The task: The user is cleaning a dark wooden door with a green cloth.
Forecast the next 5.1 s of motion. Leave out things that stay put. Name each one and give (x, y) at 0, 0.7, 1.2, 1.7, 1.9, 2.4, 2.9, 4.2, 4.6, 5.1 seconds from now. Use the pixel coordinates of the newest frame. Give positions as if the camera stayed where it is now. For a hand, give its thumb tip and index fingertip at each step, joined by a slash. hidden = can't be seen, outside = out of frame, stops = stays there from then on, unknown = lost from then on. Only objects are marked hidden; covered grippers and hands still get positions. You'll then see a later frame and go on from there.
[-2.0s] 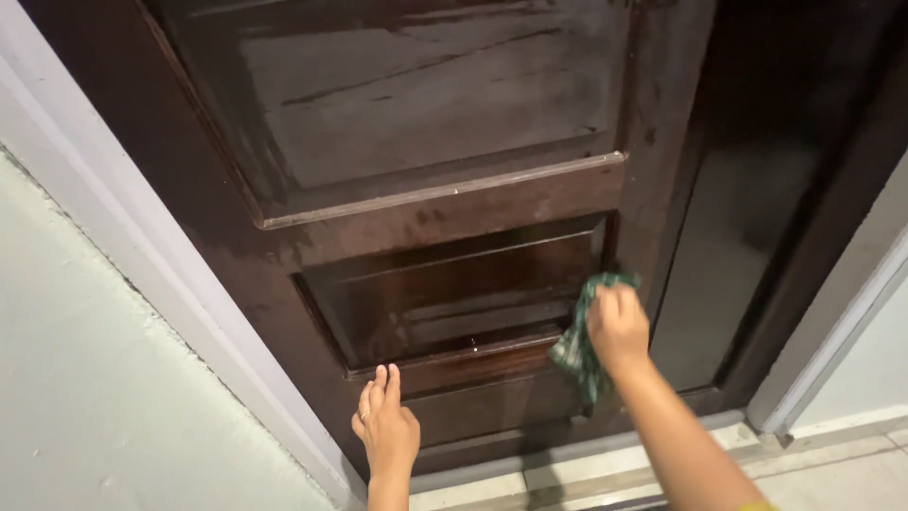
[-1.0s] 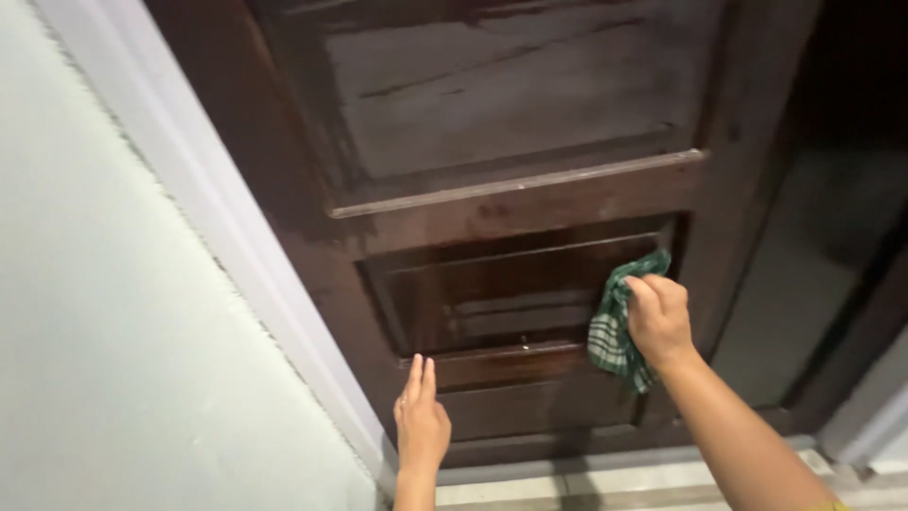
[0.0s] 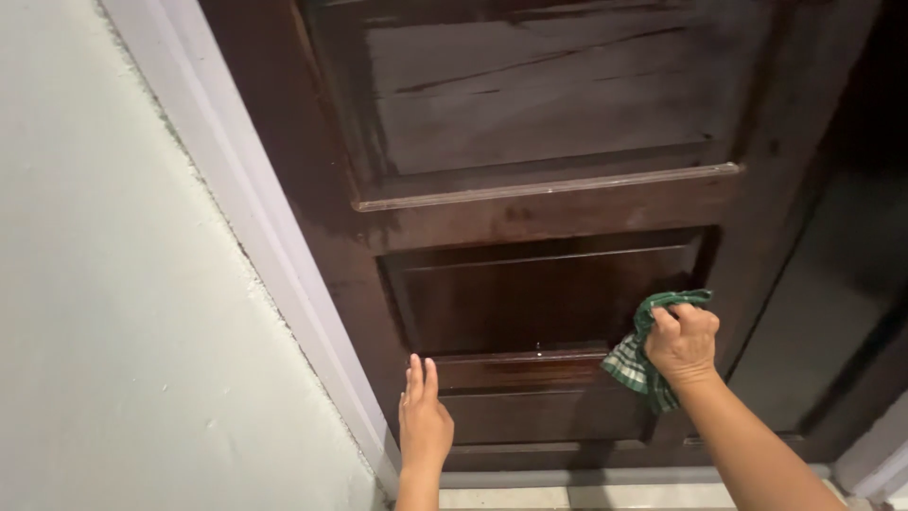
green plaid cloth: (643, 346) (474, 313) (669, 302) (677, 243) (518, 246) (449, 262) (758, 209) outside (730, 241) (726, 18)
left hand: (430, 400)/(426, 359) (431, 405)/(428, 364) (433, 400)/(422, 364) (435, 408)/(429, 370) (438, 408)/(433, 370) (449, 391)/(431, 351) (461, 392)/(436, 352) (535, 291)/(518, 257) (524, 308)/(499, 274) (412, 374)/(377, 365)
right hand: (659, 315)/(653, 307) (455, 273)/(450, 254) (705, 261)/(696, 238) (706, 194)/(699, 184) (506, 214)/(497, 202) (429, 226)/(422, 215) (829, 153)/(831, 129) outside (728, 233)/(739, 195) outside

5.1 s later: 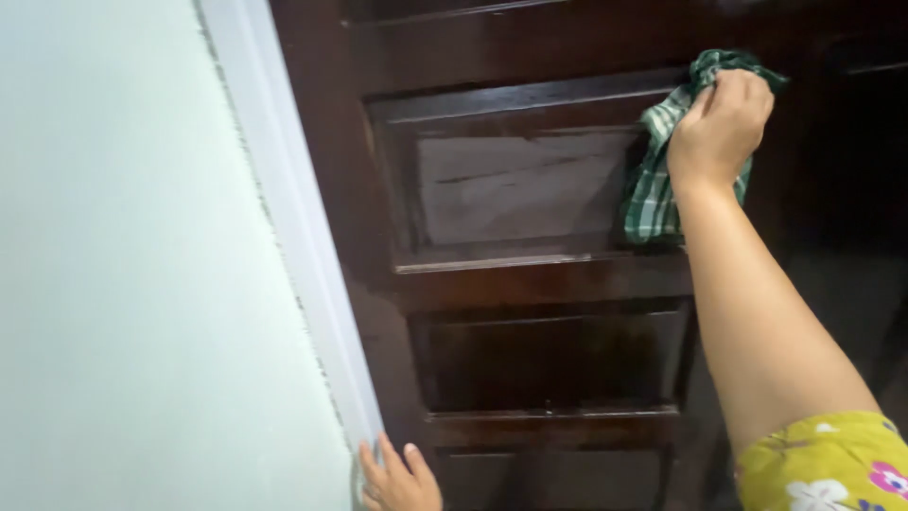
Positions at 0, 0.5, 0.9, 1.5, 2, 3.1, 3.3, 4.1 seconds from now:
green plaid cloth: (674, 153) (439, 149) (435, 264) (395, 228) (606, 299) (577, 318) (707, 284) (408, 318)
left hand: (408, 447)/(375, 436) (403, 454)/(383, 439) (407, 459)/(386, 441) (416, 459)/(383, 427) (423, 463)/(393, 425) (429, 458)/(395, 421) stops
right hand: (701, 91)/(704, 85) (394, 132)/(387, 112) (391, 276)/(385, 272) (358, 238)/(347, 228) (614, 273)/(609, 266) (571, 271)/(571, 264) (715, 273)/(704, 253) (387, 287)/(384, 276)

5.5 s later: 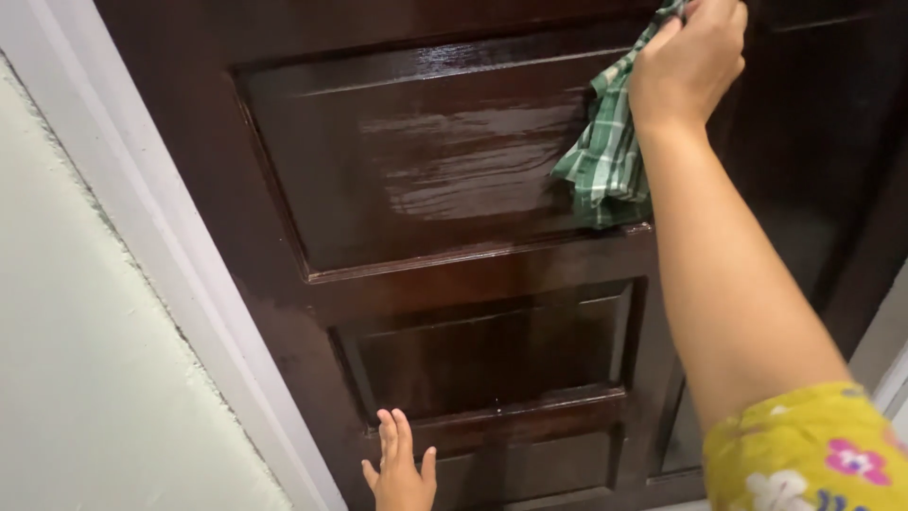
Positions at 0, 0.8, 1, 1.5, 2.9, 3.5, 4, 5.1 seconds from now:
green plaid cloth: (616, 139) (636, 145) (637, 174) (629, 214) (528, 137) (344, 158) (588, 151) (492, 174)
right hand: (677, 20)/(691, 8) (693, 51)/(695, 46) (693, 78)/(695, 75) (662, 130)/(670, 136) (485, 138)/(501, 76) (290, 157)/(285, 96) (565, 147)/(577, 94) (463, 180)/(468, 122)

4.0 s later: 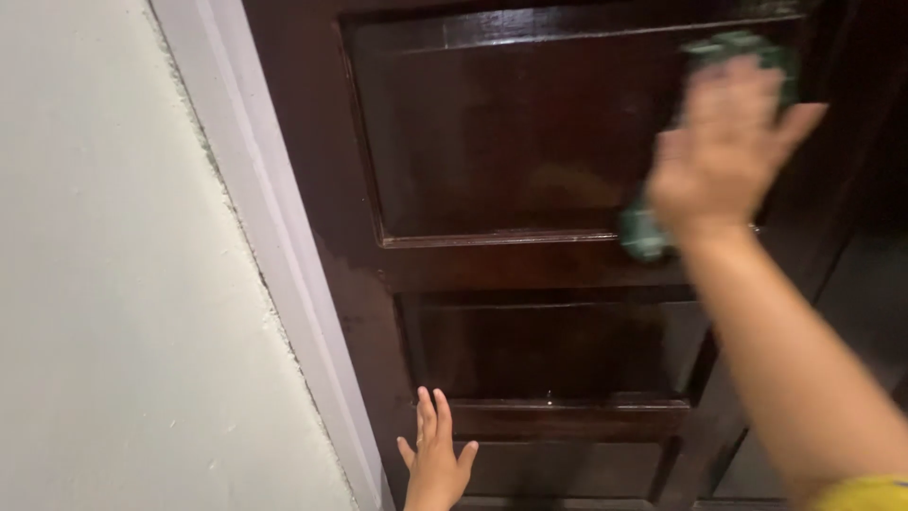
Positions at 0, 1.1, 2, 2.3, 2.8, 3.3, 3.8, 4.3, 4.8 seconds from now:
green plaid cloth: (702, 139) (588, 157) (511, 275) (379, 269) (416, 365) (417, 354) (404, 348) (454, 444) (469, 462)
left hand: (474, 443)/(437, 392) (466, 442)/(434, 395) (444, 447)/(404, 403) (440, 449)/(400, 406) (377, 431)/(372, 406) (381, 435)/(373, 411) (371, 440)/(359, 411) stops
right hand: (674, 134)/(699, 75) (555, 161)/(571, 99) (493, 285)/(505, 246) (366, 278)/(347, 245) (406, 389)/(389, 363) (425, 376)/(398, 364) (392, 374)/(378, 346) (431, 473)/(412, 446) (450, 496)/(433, 473)

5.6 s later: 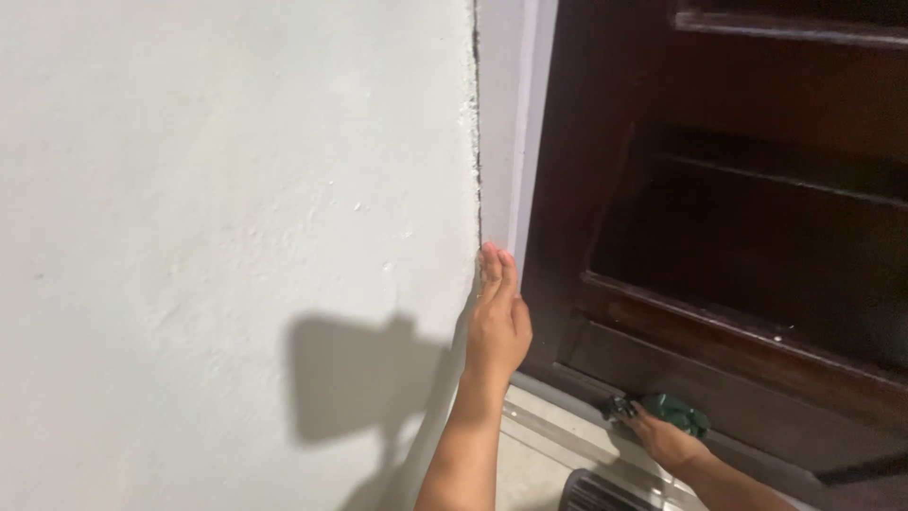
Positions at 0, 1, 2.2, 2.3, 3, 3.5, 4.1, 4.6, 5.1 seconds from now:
green plaid cloth: (663, 413) (570, 300) (812, 443) outside outside (658, 251) (892, 479) (654, 370) (683, 403)
left hand: (510, 293)/(506, 246) (523, 308)/(517, 258) (513, 301)/(509, 253) (515, 301)/(510, 253) (514, 305)/(511, 255) (510, 306)/(515, 266) (511, 309)/(512, 258) (510, 312)/(513, 263) (540, 301)/(521, 263)
right hand: (672, 447)/(647, 432) (577, 331)/(554, 298) (871, 413)/(887, 402) outside outside (648, 220)/(649, 208) outside (676, 354)/(681, 331) (707, 378)/(709, 348)

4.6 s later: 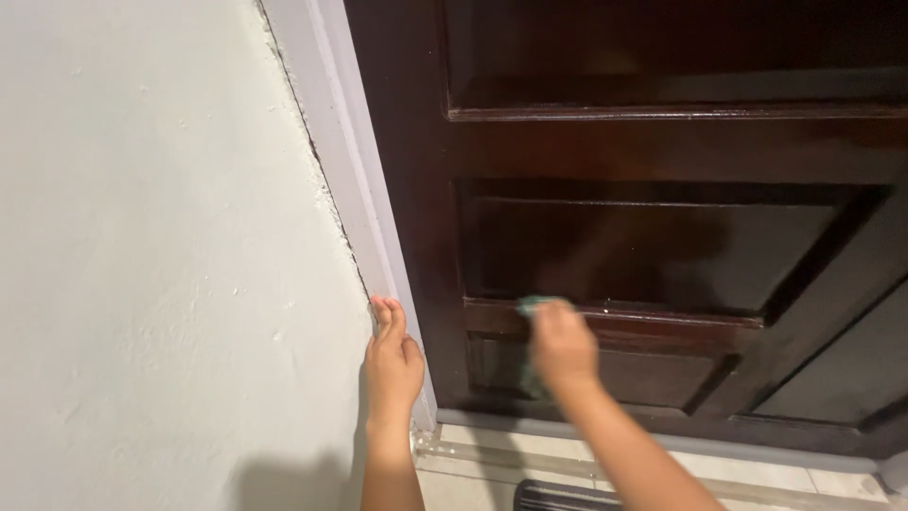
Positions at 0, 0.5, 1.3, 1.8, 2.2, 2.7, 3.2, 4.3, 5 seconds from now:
green plaid cloth: (535, 345) (563, 363) (633, 364) (506, 383) (692, 373) (473, 359) (501, 405) (652, 394) (484, 338)
left hand: (402, 338)/(390, 295) (418, 321)/(392, 293) (437, 331)/(431, 296) (434, 331)/(428, 300) (428, 333)/(423, 299) (431, 352)/(427, 319) (467, 398)/(450, 350) (494, 331)/(476, 297) (451, 342)/(457, 299)
right hand: (547, 325)/(543, 306) (574, 336)/(566, 312) (671, 345)/(679, 348) (522, 359)/(526, 347) (725, 346)/(734, 352) (482, 330)/(482, 333) (512, 355)/(510, 348) (680, 379)/(681, 374) (470, 339)/(478, 348)

